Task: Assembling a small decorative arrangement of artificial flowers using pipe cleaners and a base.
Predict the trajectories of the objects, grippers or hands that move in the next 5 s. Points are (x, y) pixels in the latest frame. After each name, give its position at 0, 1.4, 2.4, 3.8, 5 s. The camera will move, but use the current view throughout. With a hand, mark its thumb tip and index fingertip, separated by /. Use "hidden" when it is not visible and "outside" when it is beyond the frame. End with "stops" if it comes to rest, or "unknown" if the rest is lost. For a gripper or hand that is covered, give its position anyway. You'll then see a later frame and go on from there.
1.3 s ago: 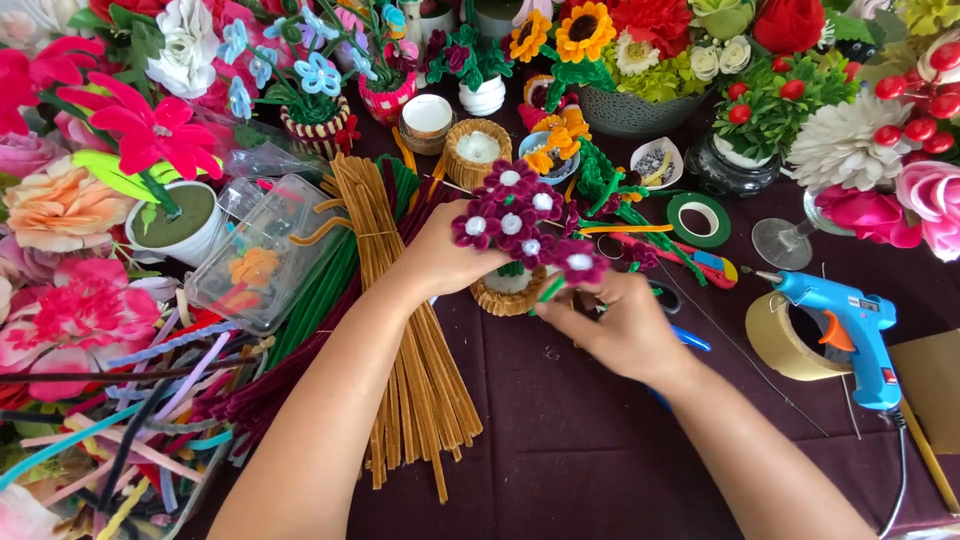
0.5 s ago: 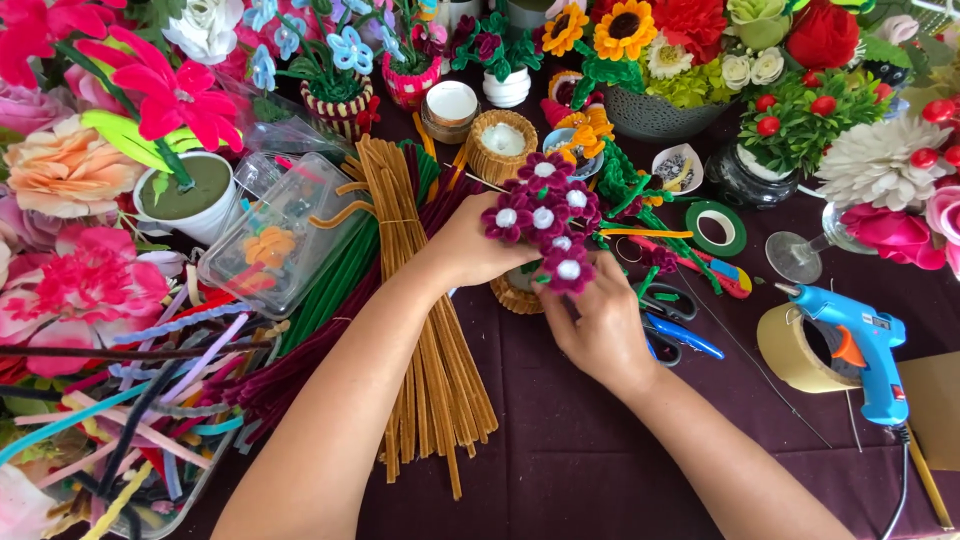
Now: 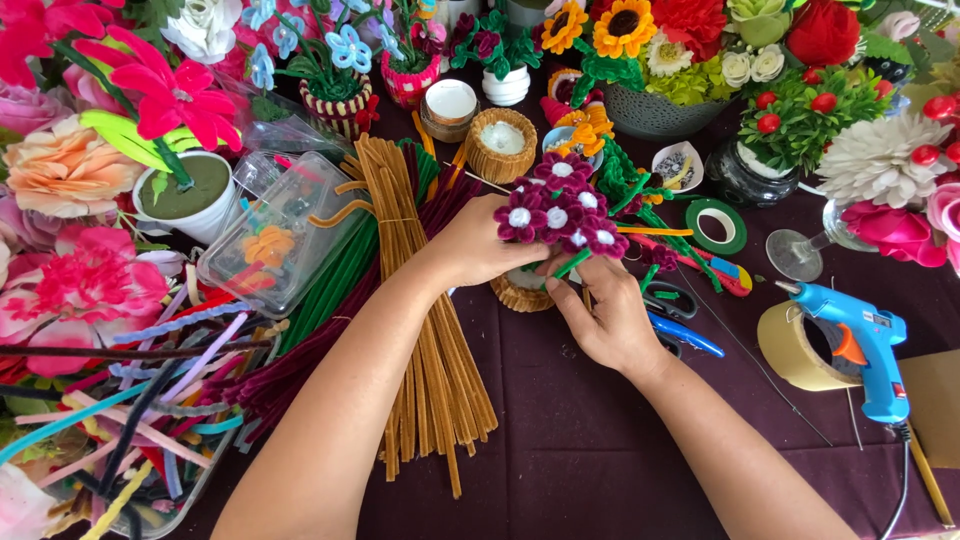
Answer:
purple pipe cleaner flower with green stem: (602, 240) (556, 262) (558, 262) (552, 261) (549, 256)

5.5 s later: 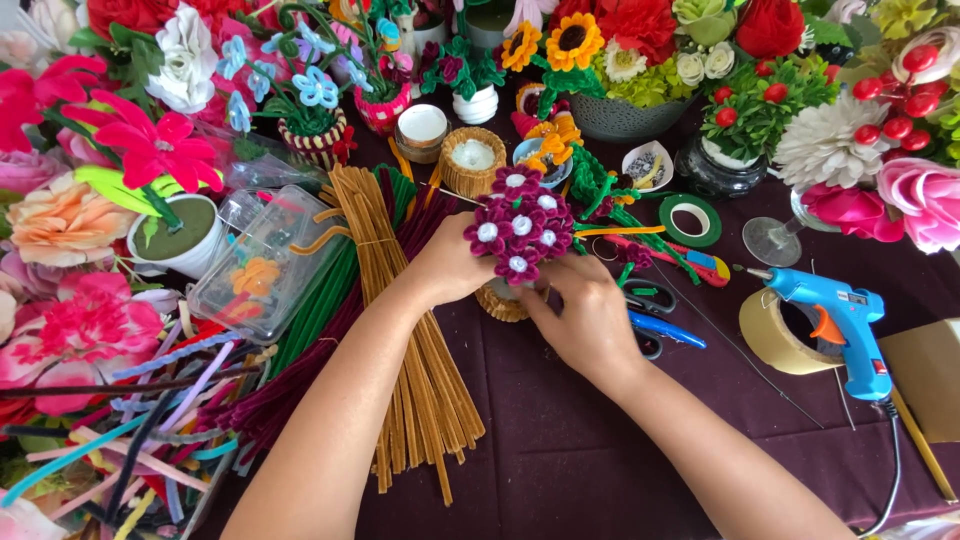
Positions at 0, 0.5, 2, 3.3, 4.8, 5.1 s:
purple pipe cleaner flower with green stem: hidden hidden (649, 180) (583, 236) (550, 288) (549, 279)
left hand: (523, 250)/(510, 259) (523, 278)/(511, 253) (535, 284)/(507, 256) (519, 263)/(495, 265) (532, 254)/(499, 263) (530, 253)/(500, 263)
right hand: (521, 290)/(531, 282) (513, 318)/(552, 275) (667, 200)/(664, 196) (562, 272)/(552, 256) (533, 289)/(548, 292) (531, 282)/(550, 292)

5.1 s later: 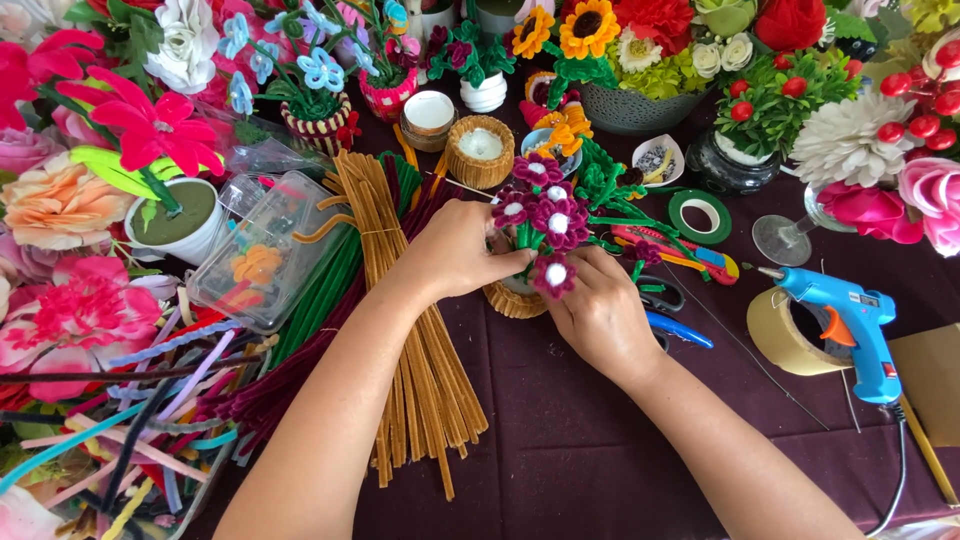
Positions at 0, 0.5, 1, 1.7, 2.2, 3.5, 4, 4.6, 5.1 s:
small tan woven pot with purple flowers: (519, 273) (519, 274) (519, 275) (520, 276) (521, 278) (532, 276) (535, 273) stops
purple pipe cleaner flower with green stem: (555, 274) (550, 269) (542, 264) (542, 263) (540, 260) (538, 264) (537, 269) hidden hidden
purple pipe cleaner flower with green stem: hidden hidden hidden hidden hidden hidden (619, 228) (628, 108) (450, 120)
left hand: (537, 248)/(506, 257) (534, 254)/(513, 258) (534, 258)/(505, 261) (538, 258)/(503, 263) (541, 260)/(502, 263) (543, 268)/(506, 271) (529, 279)/(500, 277) (523, 204)/(535, 179) (510, 165)/(514, 159)
right hand: (537, 278)/(555, 288) (536, 273)/(551, 284) (536, 274)/(545, 281) (534, 280)/(544, 284) (539, 284)/(541, 283) (571, 274)/(571, 265) (627, 223)/(624, 216) (645, 192)/(636, 172) (620, 195)/(614, 175)

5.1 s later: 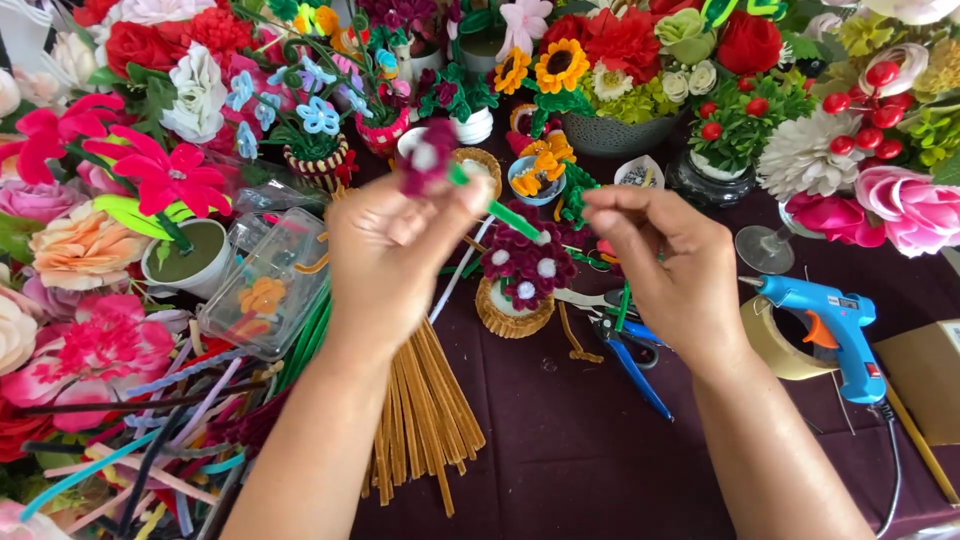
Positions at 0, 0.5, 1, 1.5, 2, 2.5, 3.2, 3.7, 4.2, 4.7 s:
purple pipe cleaner flower with green stem: (430, 160) (605, 163) (620, 179) (609, 183) (671, 190) (559, 301) (556, 310) (551, 297) (545, 302) (529, 299)
left hand: (485, 196)/(488, 191) (529, 224)/(532, 213) (507, 347)/(502, 249) (516, 354)/(518, 264) (522, 346)/(520, 263) (533, 348)/(523, 267) (537, 296)/(535, 253) (536, 281)/(535, 246) (534, 279)/(533, 250) (520, 271)/(522, 258)
right hand: (593, 217)/(586, 198) (610, 243)/(602, 234) (609, 235)/(611, 224) (604, 251)/(605, 235) (613, 253)/(617, 244) (533, 313)/(547, 316) (529, 313)/(559, 325) (528, 306)/(544, 309) (520, 307)/(541, 314) (520, 311)/(532, 317)

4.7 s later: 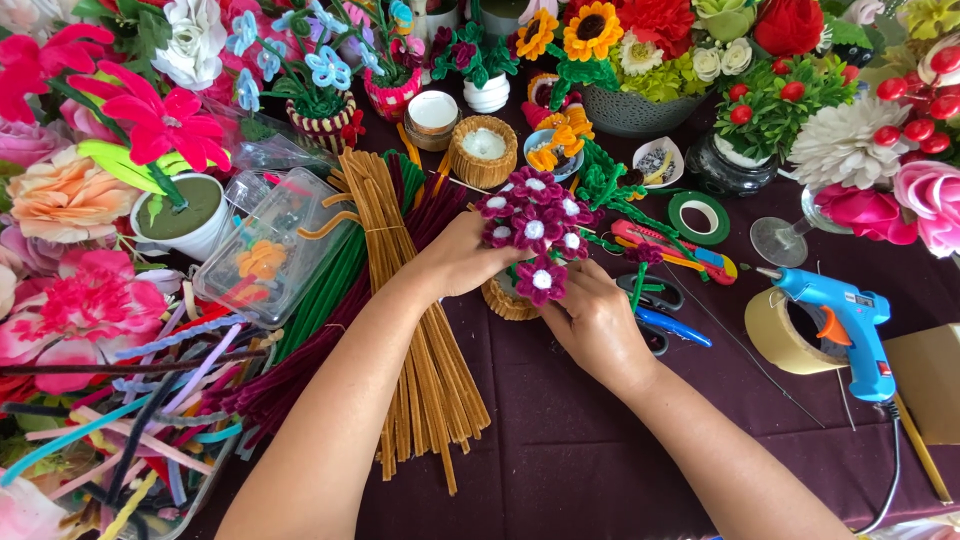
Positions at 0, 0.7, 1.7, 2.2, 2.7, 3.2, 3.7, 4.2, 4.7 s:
left hand: (536, 249)/(537, 236) (538, 255)/(541, 247) (526, 258)/(527, 259) (526, 259)/(527, 257) (535, 266)/(532, 260) (527, 268)/(524, 260) (527, 293)/(514, 230) (529, 287)/(522, 253) (527, 282)/(524, 264)
right hand: (532, 291)/(543, 297) (537, 289)/(552, 292) (535, 292)/(560, 295) (534, 293)/(560, 292) (535, 290)/(556, 295) (537, 292)/(561, 296) (572, 295)/(580, 284) (537, 295)/(549, 294) (536, 287)/(539, 276)

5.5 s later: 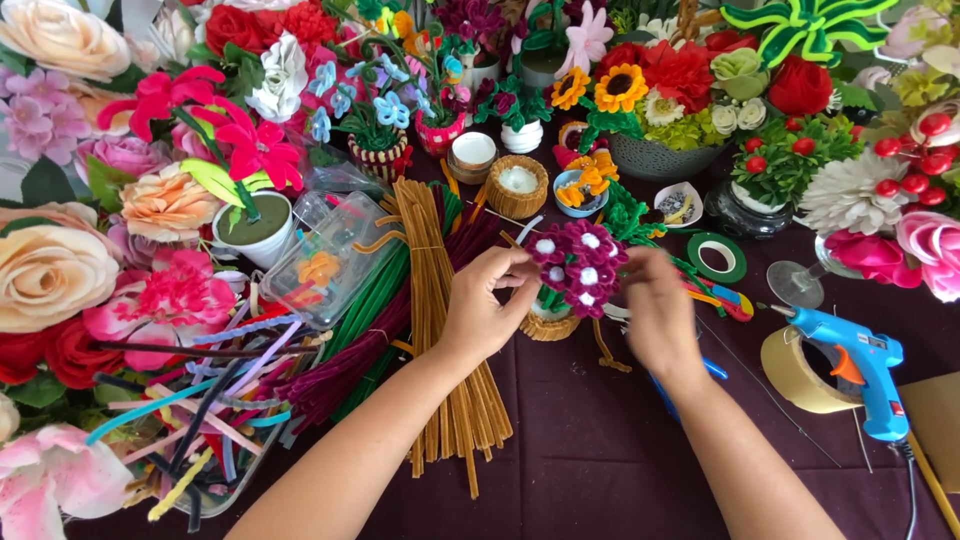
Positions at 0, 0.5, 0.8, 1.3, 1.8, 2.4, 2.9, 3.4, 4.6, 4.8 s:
left hand: (544, 278)/(542, 262) (532, 291)/(534, 268) (529, 275)/(536, 260) (534, 272)/(547, 276) (540, 271)/(543, 274) (552, 275)/(545, 275) (547, 275)/(546, 279) (553, 267)/(551, 271) (559, 301)/(551, 299) (557, 302)/(546, 303)
right hand: (635, 295)/(613, 264) (605, 271)/(606, 229) (613, 275)/(609, 222) (551, 275)/(545, 233) (578, 272)/(564, 253) (581, 260)/(570, 239) (572, 265)/(562, 247) (584, 284)/(566, 244) (558, 312)/(570, 311) (563, 317)/(583, 321)

